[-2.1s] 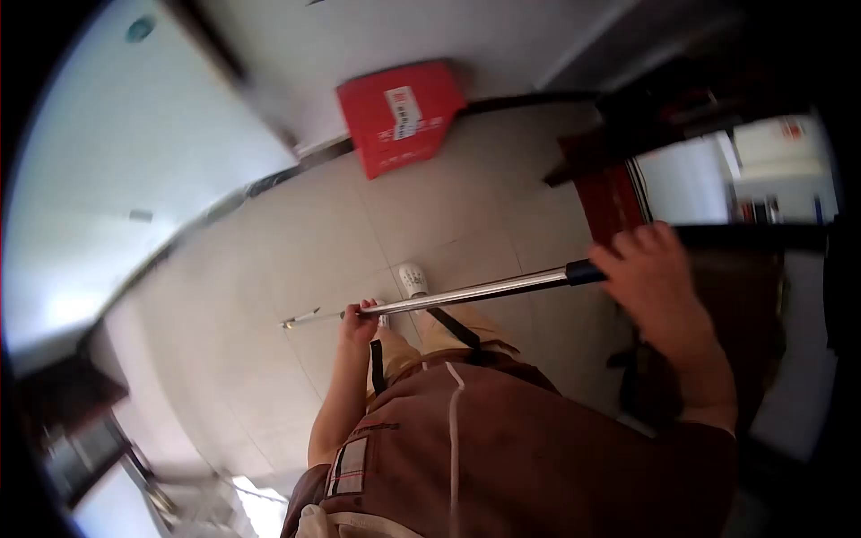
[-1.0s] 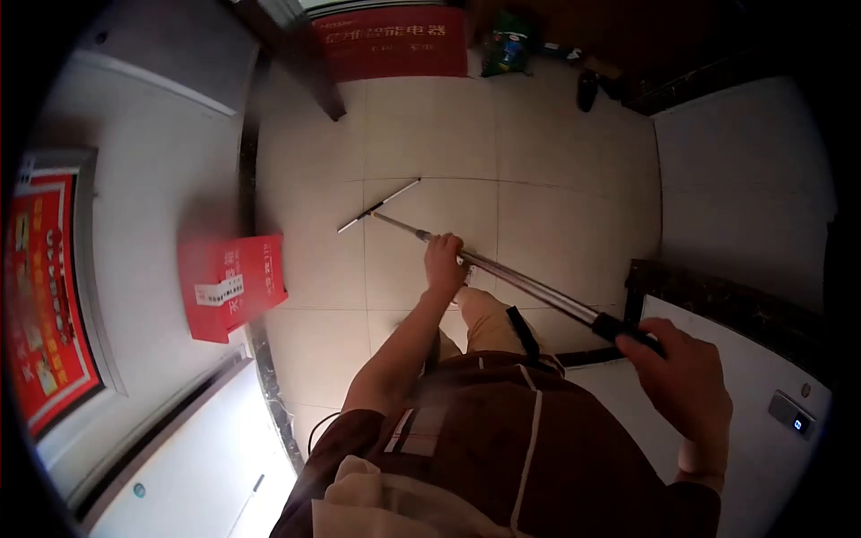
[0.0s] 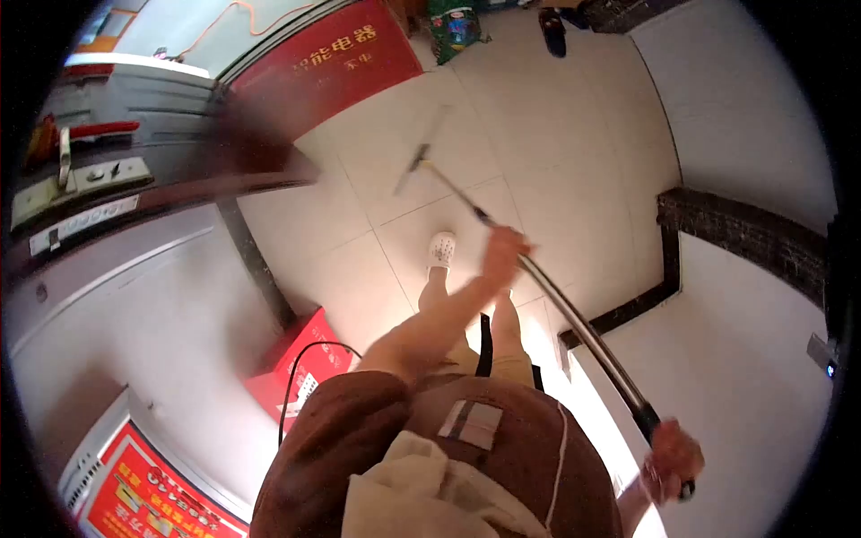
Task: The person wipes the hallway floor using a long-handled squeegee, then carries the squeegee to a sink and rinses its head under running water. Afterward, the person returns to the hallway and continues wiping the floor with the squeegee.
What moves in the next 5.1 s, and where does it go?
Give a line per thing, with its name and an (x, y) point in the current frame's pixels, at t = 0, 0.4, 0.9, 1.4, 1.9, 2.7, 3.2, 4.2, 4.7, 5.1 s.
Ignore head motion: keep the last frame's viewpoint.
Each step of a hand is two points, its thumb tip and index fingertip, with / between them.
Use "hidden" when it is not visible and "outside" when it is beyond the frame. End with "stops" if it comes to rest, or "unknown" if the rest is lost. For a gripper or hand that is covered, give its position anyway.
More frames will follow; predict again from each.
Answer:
long-handled metal floor squeegee: (534, 272) (623, 368) (578, 362) (402, 329) (500, 383) (359, 326) (354, 338) (584, 325) (632, 367) (647, 246)
left hand: (527, 249)/(521, 245) (614, 351)/(610, 348) (540, 317)/(524, 321) (381, 279)/(372, 284) (519, 346)/(505, 344) (378, 286)/(373, 288) (369, 294)/(361, 298) (559, 299)/(557, 294) (604, 327)/(597, 320) (575, 204)/(564, 208)
right hand: (665, 461)/(662, 473) outside (701, 468)/(704, 463) (489, 433)/(504, 433) outside (476, 443)/(484, 446) (480, 466)/(485, 467) (682, 447)/(674, 455) (694, 478)/(689, 478) (757, 332)/(751, 335)

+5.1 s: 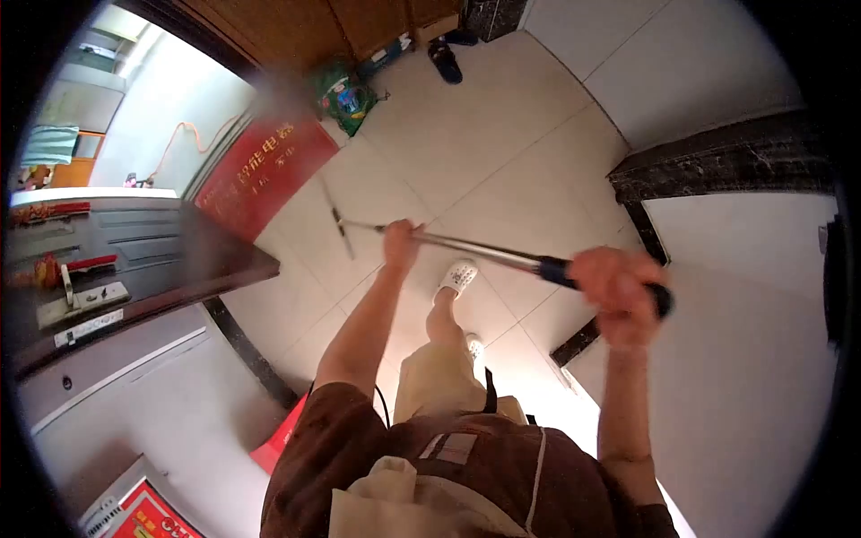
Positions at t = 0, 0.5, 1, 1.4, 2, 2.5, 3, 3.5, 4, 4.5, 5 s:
long-handled metal floor squeegee: (451, 243) (617, 260) (531, 130) (623, 229) (614, 150) (657, 279) (605, 101) (655, 232) (630, 320) (549, 460) (619, 211)
left hand: (423, 228)/(413, 237) (595, 262)/(591, 259) (504, 149)/(486, 146) (594, 235)/(592, 233) (578, 152)/(577, 150) (627, 287)/(622, 282) (586, 102)/(579, 91) (636, 227)/(628, 217) (609, 301)/(605, 290) (540, 439)/(536, 429) (593, 200)/(578, 191)
right hand: (622, 288)/(615, 298) (766, 401)/(749, 422) (691, 187)/(690, 200) (752, 371)/(743, 380) (720, 232)/(715, 233) (762, 436)/(753, 440) (654, 126)/(654, 128) (695, 302)/(687, 306) (645, 411)/(635, 417) outside (674, 290)/(668, 296)

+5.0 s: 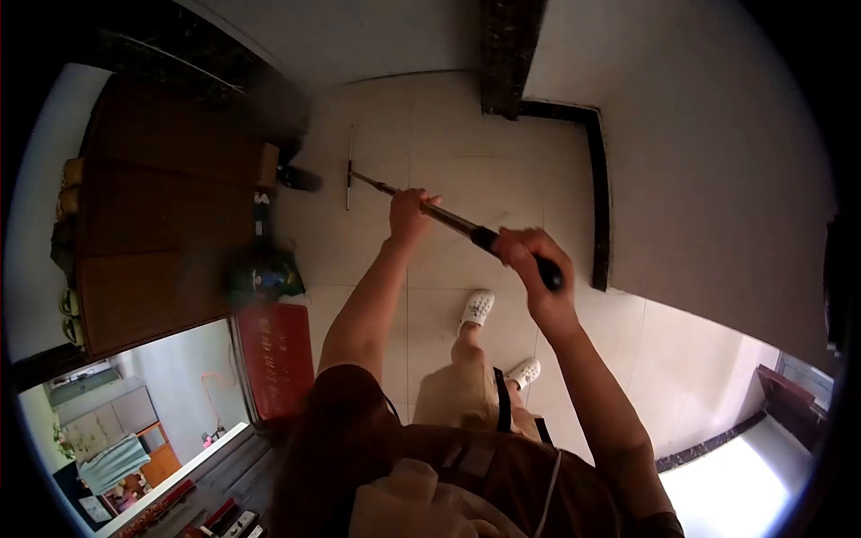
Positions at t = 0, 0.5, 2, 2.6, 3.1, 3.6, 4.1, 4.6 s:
long-handled metal floor squeegee: (441, 215) (588, 298) (635, 216) (633, 463) (667, 420) (614, 248) (458, 208) (463, 152)
left hand: (443, 204)/(427, 212) (592, 290)/(576, 288) (620, 216)/(611, 206) (614, 441)/(611, 433) (662, 391)/(649, 382) (622, 247)/(603, 246) (502, 204)/(480, 212) (499, 151)/(477, 164)
right hand: (518, 255)/(519, 266) (703, 409)/(692, 412) (699, 300)/(698, 304) outside outside (697, 364)/(675, 390) (534, 326)/(548, 373) (546, 195)/(557, 243)

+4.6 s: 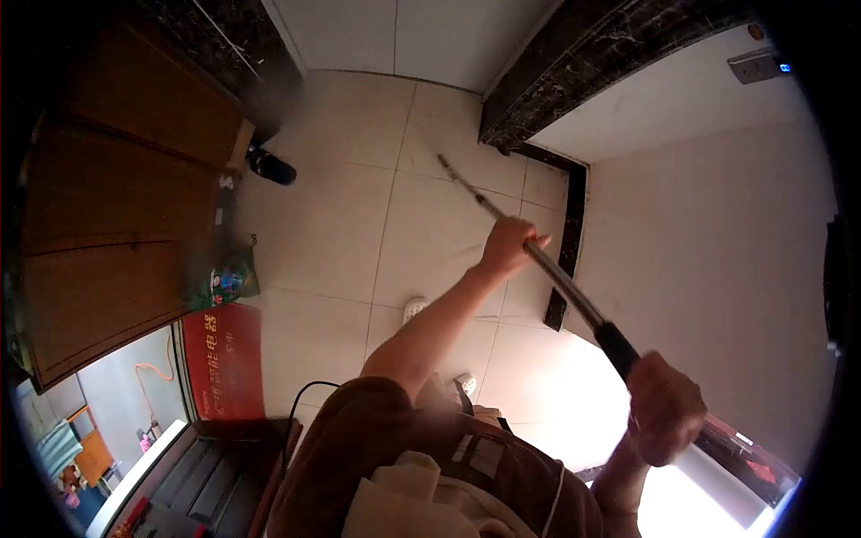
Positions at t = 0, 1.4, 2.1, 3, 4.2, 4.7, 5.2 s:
long-handled metal floor squeegee: (542, 260) (446, 150) (344, 128) (480, 347) (334, 403) (397, 511) (333, 432)
left hand: (546, 240)/(522, 245) (472, 148)/(456, 153) (388, 111)/(377, 121) (484, 291)/(472, 296) (356, 322)/(346, 326) (430, 433)/(417, 438) (335, 351)/(327, 360)
right hand: (643, 379)/(633, 401) (535, 198)/(531, 244) (306, 129)/(344, 162) (635, 509)/(644, 484) outside/(411, 535) outside outside

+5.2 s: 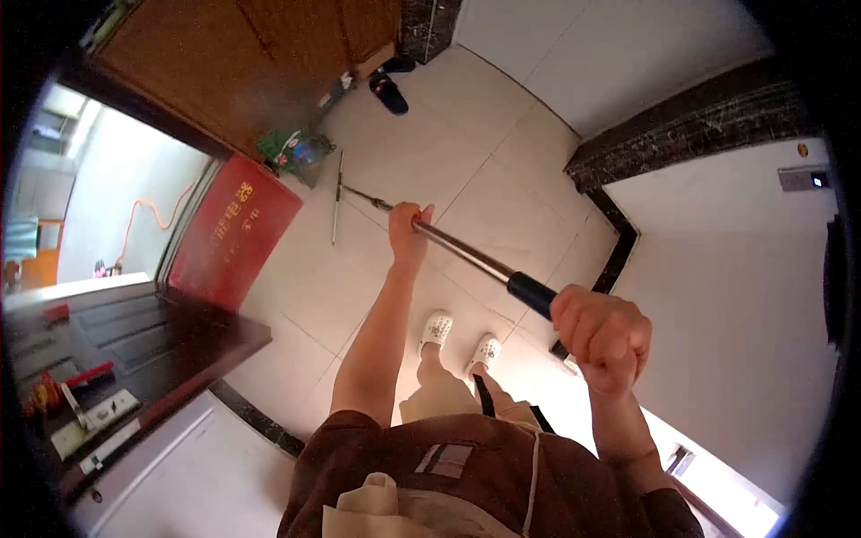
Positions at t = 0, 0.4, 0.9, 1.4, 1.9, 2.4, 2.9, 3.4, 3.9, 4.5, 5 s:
long-handled metal floor squeegee: (441, 239) (567, 234) (637, 363) (627, 452) (618, 407) (490, 399) (436, 388) (355, 428) (455, 503) (451, 436) (591, 466)
left hand: (433, 211)/(420, 214) (551, 227)/(537, 227) (613, 358)/(609, 354) (592, 436)/(595, 431) (602, 389)/(593, 381) (501, 352)/(483, 354) (466, 331)/(448, 334) (381, 365)/(372, 374) (452, 437)/(443, 442) (450, 361)/(441, 369) (585, 429)/(575, 429)
right hand: (603, 341)/(604, 359) (699, 349)/(681, 371) (697, 448)/(682, 462) outside (669, 508)/(658, 516) (605, 527)/(599, 537) outside outside outside outside outside

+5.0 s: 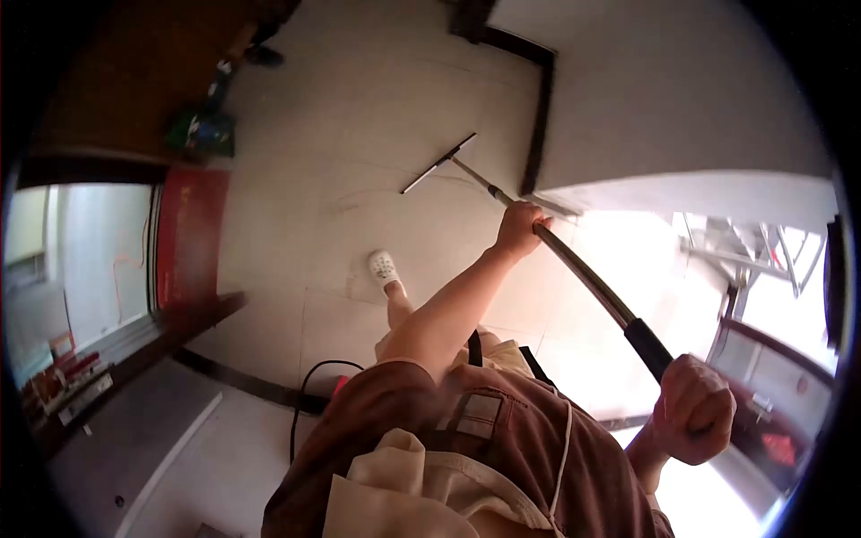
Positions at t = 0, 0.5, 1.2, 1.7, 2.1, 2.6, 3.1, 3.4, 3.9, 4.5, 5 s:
long-handled metal floor squeegee: (552, 241) (614, 379) (581, 272) (532, 351) (489, 282) (365, 414) (215, 346) (200, 386) (237, 489) (190, 466) (236, 487)
left hand: (550, 222)/(536, 227) (588, 368)/(586, 359) (577, 256)/(573, 251) (546, 315)/(524, 314) (501, 253)/(494, 251) (403, 342)/(392, 352) (260, 259)/(257, 270) (224, 313)/(227, 323) (263, 421)/(267, 429) (190, 405)/(198, 412) (231, 420)/(242, 428)
right hand: (720, 403)/(696, 424) (705, 493)/(702, 487) (673, 437)/(654, 422) outside/(666, 520) (684, 505)/(642, 478) outside (211, 516)/(244, 508) (190, 502)/(216, 518) unknown

